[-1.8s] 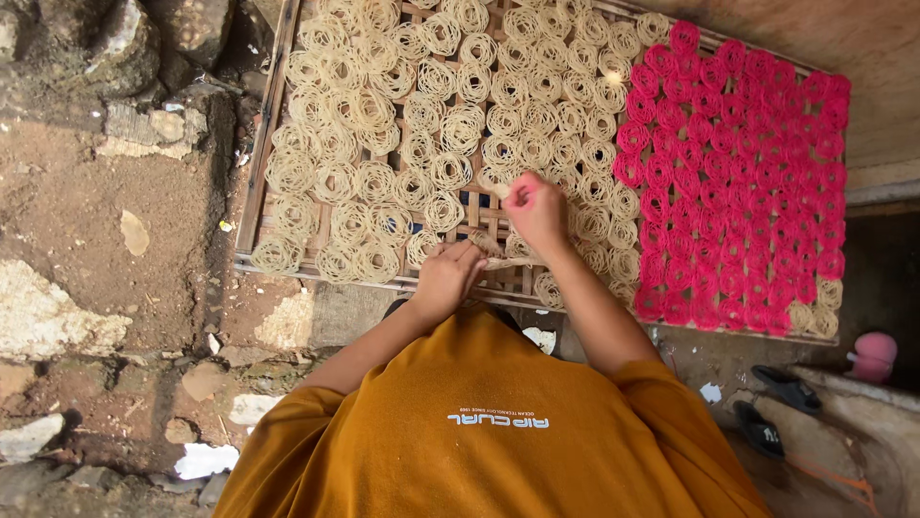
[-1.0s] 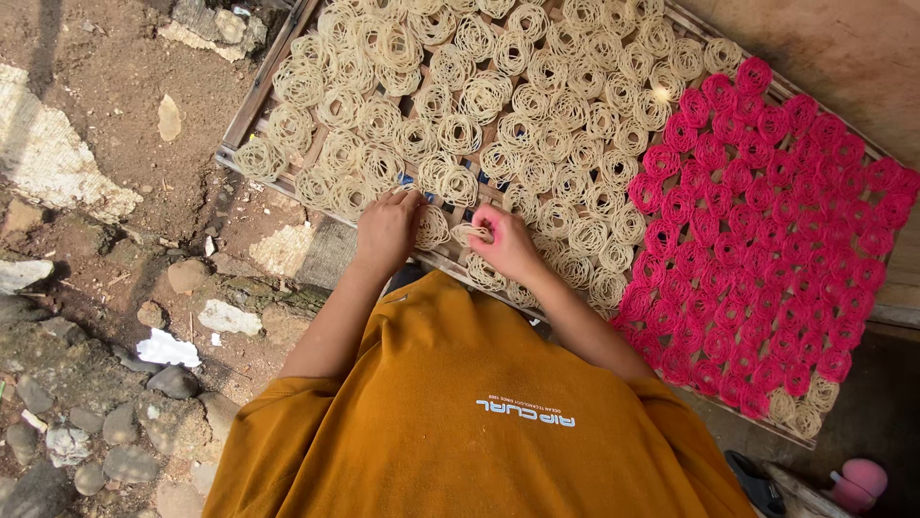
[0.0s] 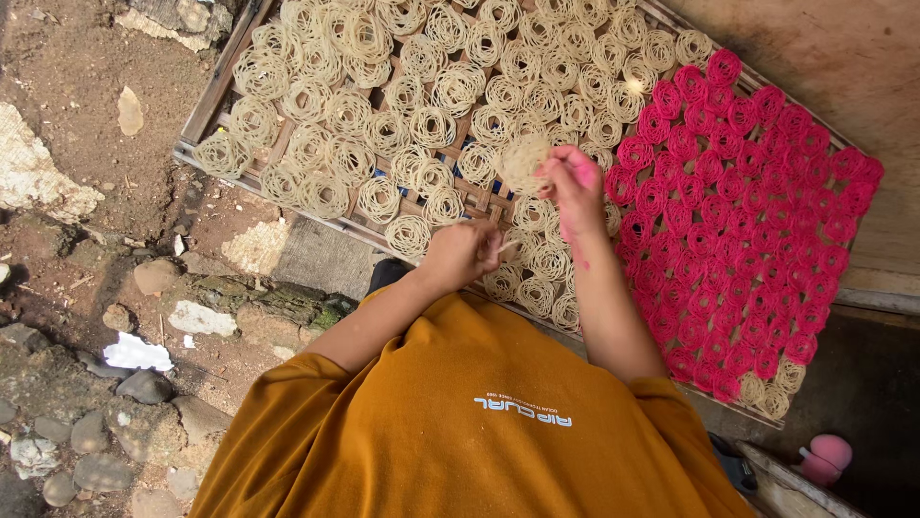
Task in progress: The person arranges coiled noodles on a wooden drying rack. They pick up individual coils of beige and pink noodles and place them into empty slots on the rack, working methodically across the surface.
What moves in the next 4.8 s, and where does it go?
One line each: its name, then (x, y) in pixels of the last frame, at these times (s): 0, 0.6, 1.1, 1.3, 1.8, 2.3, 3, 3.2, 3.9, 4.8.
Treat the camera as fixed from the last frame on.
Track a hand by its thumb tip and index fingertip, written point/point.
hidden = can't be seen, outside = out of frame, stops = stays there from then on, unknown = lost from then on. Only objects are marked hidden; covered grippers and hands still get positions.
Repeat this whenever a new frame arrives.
beige noodle coil: (502, 250) (484, 213) hidden hidden hidden hidden hidden hidden hidden hidden
beige noodle coil: (479, 163) (479, 163) (517, 147) (523, 159) (503, 193) hidden hidden hidden hidden hidden
beige noodle coil: hidden hidden hidden hidden (481, 141) (493, 120) (472, 160) (472, 160) (472, 160) hidden
beige noodle coil: hidden hidden hidden hidden hidden (533, 104) (517, 188) stops
beige noodle coil: hidden hidden hidden hidden hidden hidden hidden hidden (483, 92) (482, 127)
beige noodle coil: hidden hidden hidden hidden hidden hidden hidden (536, 108) (584, 77) hidden
left hand: (495, 256)/(488, 247) (469, 214)/(476, 196) (510, 183)/(499, 135) (481, 174)/(480, 145) (470, 157)/(485, 142) (484, 108)/(480, 105) (496, 139)/(518, 103) (513, 108)/(513, 100) (493, 75)/(501, 70) (484, 112)/(493, 121)
right hand: (547, 166)/(542, 168) (518, 161)/(517, 157) (536, 150)/(533, 147) (545, 156)/(541, 152) (520, 178)/(510, 173) (549, 145)/(554, 143) (518, 155)/(524, 152) (531, 121)/(545, 107) (587, 67)/(589, 57) (538, 97)/(548, 81)

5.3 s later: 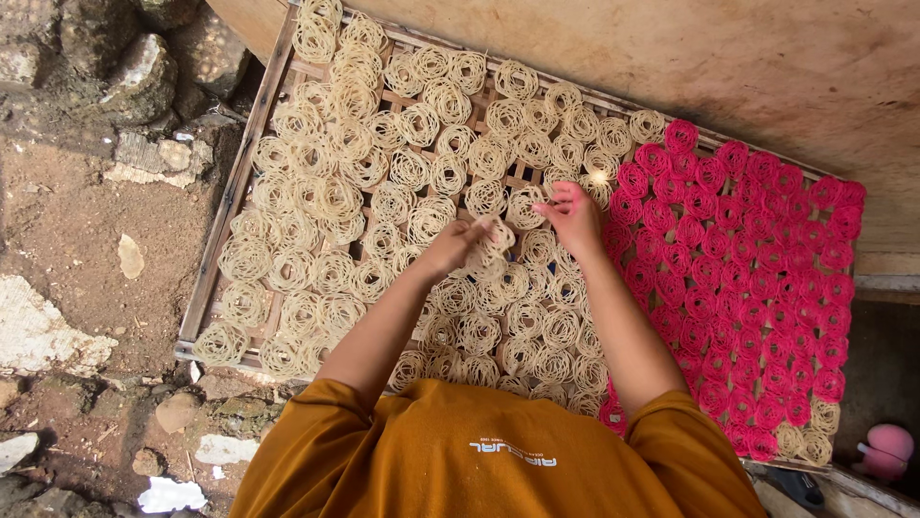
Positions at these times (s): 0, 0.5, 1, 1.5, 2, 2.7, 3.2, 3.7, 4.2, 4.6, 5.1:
beige noodle coil: (486, 245) (482, 208) hidden hidden hidden hidden hidden hidden hidden hidden hidden
beige noodle coil: hidden hidden (473, 183) (454, 215) hidden hidden hidden hidden hidden hidden hidden
beige noodle coil: hidden (533, 148) (558, 112) (536, 125) hidden hidden hidden hidden hidden hidden hidden
beige noodle coil: hidden hidden hidden hidden (558, 106) (555, 110) (589, 82) (575, 88) (544, 145) hidden hidden
beige noodle coil: hidden (513, 84) (513, 84) (513, 84) (513, 84) (513, 84) (513, 84) (513, 84) (513, 84) (511, 87) (491, 89)
left hand: (487, 221)/(487, 239) (492, 179)/(479, 157) (460, 188)/(455, 183) (457, 207)/(449, 188) (507, 134)/(505, 126) (522, 152)/(521, 149) (476, 127)/(470, 107) (513, 149)/(516, 148) (479, 137)/(485, 106) (497, 119)/(494, 119) (471, 103)/(465, 94)
right hand: (541, 203)/(550, 190) (520, 159)/(524, 156) (575, 106)/(581, 98) (515, 136)/(526, 121) (535, 119)/(537, 108) (534, 120)/(548, 106) (608, 69)/(599, 72) (579, 96)/(582, 91) (531, 105)/(536, 94) (515, 95)/(528, 82) (533, 115)/(518, 106)

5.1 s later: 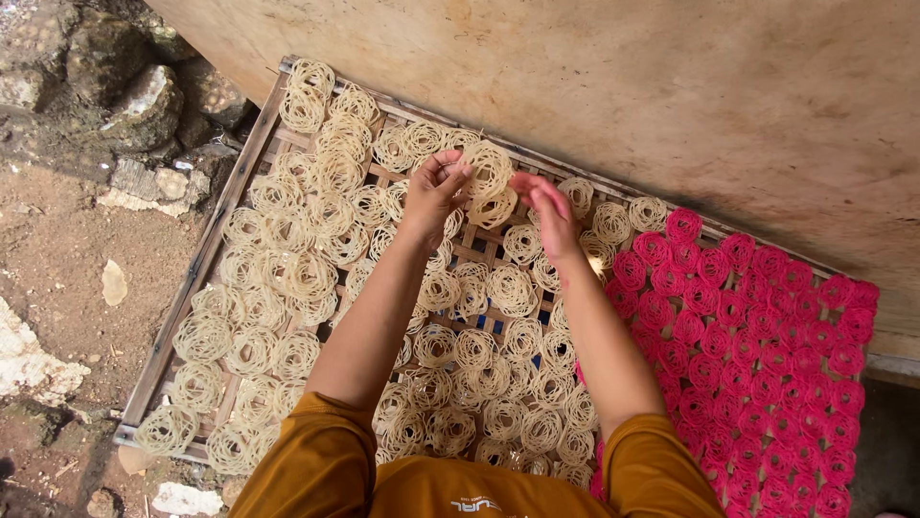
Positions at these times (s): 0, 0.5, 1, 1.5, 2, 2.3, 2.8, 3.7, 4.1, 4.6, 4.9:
beige noodle coil: (484, 168) (493, 204) (493, 204) (493, 204) (493, 204) (493, 204) hidden hidden hidden hidden hidden
beige noodle coil: hidden hidden hidden hidden hidden hidden hidden (505, 454) (562, 414) (528, 460) (528, 460)
left hand: (466, 171)/(461, 161) (479, 228)/(477, 203) (436, 281)/(428, 268) (470, 300)/(472, 266) (447, 290)/(448, 248) (495, 401)/(511, 356) (489, 435)/(489, 408) (462, 474)/(470, 458) (468, 467)/(474, 452) (466, 483)/(476, 463) (462, 485)/(476, 461)
right hand: (531, 188)/(515, 177) (506, 245)/(508, 213) (490, 269)/(499, 262) (504, 288)/(511, 273) (525, 269)/(529, 249) (526, 318)/(539, 281) (516, 430)/(521, 406) (501, 462)/(508, 459) (574, 409)/(576, 410) (523, 432)/(529, 416) (538, 397)/(541, 396)

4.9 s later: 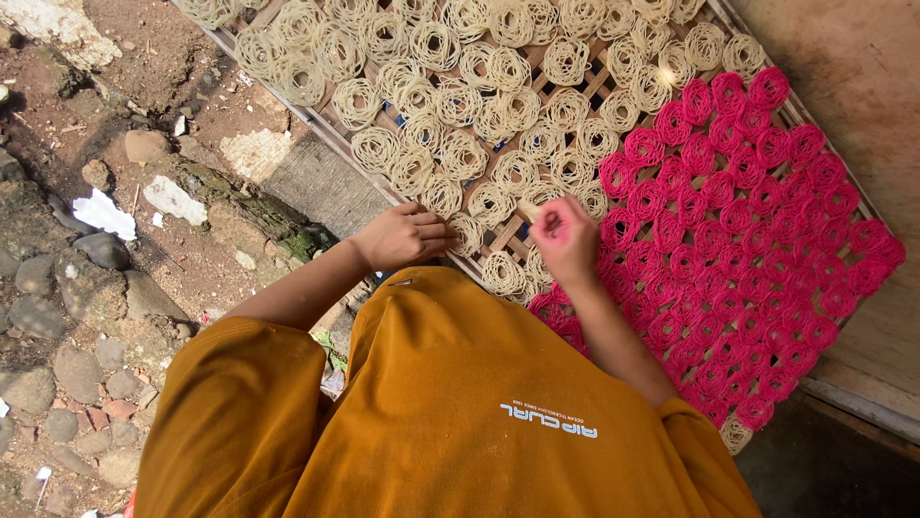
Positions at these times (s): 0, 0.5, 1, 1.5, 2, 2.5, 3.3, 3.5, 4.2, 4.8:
beige noodle coil: (530, 211) (510, 243) (510, 243) (510, 243) hidden hidden hidden hidden hidden hidden
beige noodle coil: hidden (465, 235) (489, 174) (464, 233) (501, 208) (515, 181) hidden hidden hidden hidden
beige noodle coil: hidden (543, 207) (580, 165) (512, 173) (557, 175) (560, 177) hidden hidden hidden hidden
beige noodle coil: hidden hidden hidden hidden hidden hidden (627, 130) (630, 137) (591, 135) (611, 143)
left hand: (438, 254)/(459, 241) (439, 248)/(448, 238) (454, 185)/(461, 177) (465, 223)/(470, 210) (514, 217)/(517, 199) (496, 173)/(492, 155) (536, 141)/(539, 121) (584, 177)/(588, 108) (580, 139)/(575, 77) (579, 159)/(562, 73)
right hand: (539, 217)/(542, 216) (533, 229)/(541, 214) (599, 165)/(601, 163) (501, 189)/(504, 176) (547, 174)/(546, 166) (543, 185)/(560, 163) (650, 142)/(658, 140) (659, 137)/(664, 134) (601, 135)/(606, 133) (619, 135)/(624, 131)

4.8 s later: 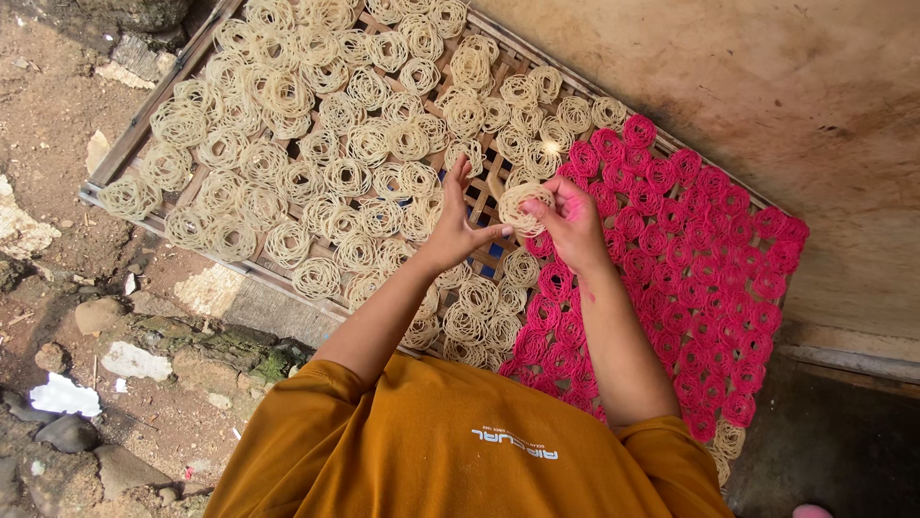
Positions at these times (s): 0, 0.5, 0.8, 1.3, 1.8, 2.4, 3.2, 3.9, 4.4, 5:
beige noodle coil: (526, 209) (461, 220) (490, 224) (496, 222) (496, 222) hidden hidden hidden hidden hidden
beige noodle coil: hidden hidden hidden hidden (548, 126) (556, 154) hidden hidden hidden hidden
beige noodle coil: hidden hidden hidden hidden hidden (517, 130) (526, 138) (517, 158) hidden hidden
beige noodle coil: (608, 114) (608, 114) (608, 114) (608, 114) (608, 114) (608, 114) (596, 116) (603, 119) (605, 113) (588, 106)
left hand: (504, 228)/(466, 162) (456, 187)/(455, 180) (465, 183)/(467, 183) (475, 218)/(495, 181) (477, 186)/(485, 169) (511, 120)/(505, 125) (528, 127)/(525, 129) (510, 120)/(533, 97) (533, 169)/(552, 148) (525, 190)/(540, 173)
right hand: (529, 201)/(533, 197) (522, 208)/(530, 202) (494, 223)/(491, 210) (508, 226)/(503, 204) (567, 131)/(567, 133) (572, 159)/(572, 162) (592, 136)/(594, 135) (582, 135)/(605, 131) (596, 137)/(602, 135) (601, 146)/(606, 134)

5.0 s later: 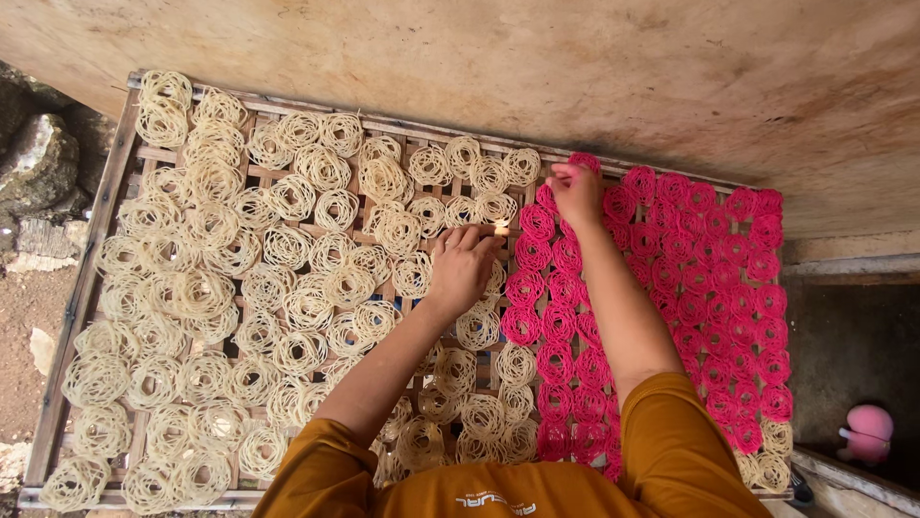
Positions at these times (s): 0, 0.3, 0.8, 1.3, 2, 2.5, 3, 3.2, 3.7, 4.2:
pink noodle coil: (552, 196) (561, 203) (573, 203) (555, 201) stops
pink noodle coil: (584, 164) (584, 164) (584, 164) (584, 164) (568, 165) (588, 162) (679, 157) (603, 152) (600, 172) (597, 194)
pink noodle coil: hidden hidden hidden hidden (509, 237) (507, 233) (594, 248) (555, 236) hidden hidden
pink noodle coil cluster: hidden hidden hidden hidden hidden hidden hidden hidden (603, 188) (568, 323)
left hand: (489, 258)/(497, 236) (517, 246)/(521, 231) (536, 221)/(528, 187) (492, 224)/(509, 179) (505, 258)/(508, 239) (495, 225)/(486, 223) (583, 245)/(588, 234) (538, 230)/(546, 219) (539, 223)/(514, 186) (554, 340)/(561, 315)
right hand: (547, 176)/(547, 162) (568, 191)/(568, 186) (578, 194)/(582, 185) (531, 217)/(534, 195) (555, 148)/(565, 140) (586, 145)/(595, 145) (682, 145)/(703, 145) (593, 157)/(599, 159) (593, 205)/(591, 199) (582, 306)/(567, 280)

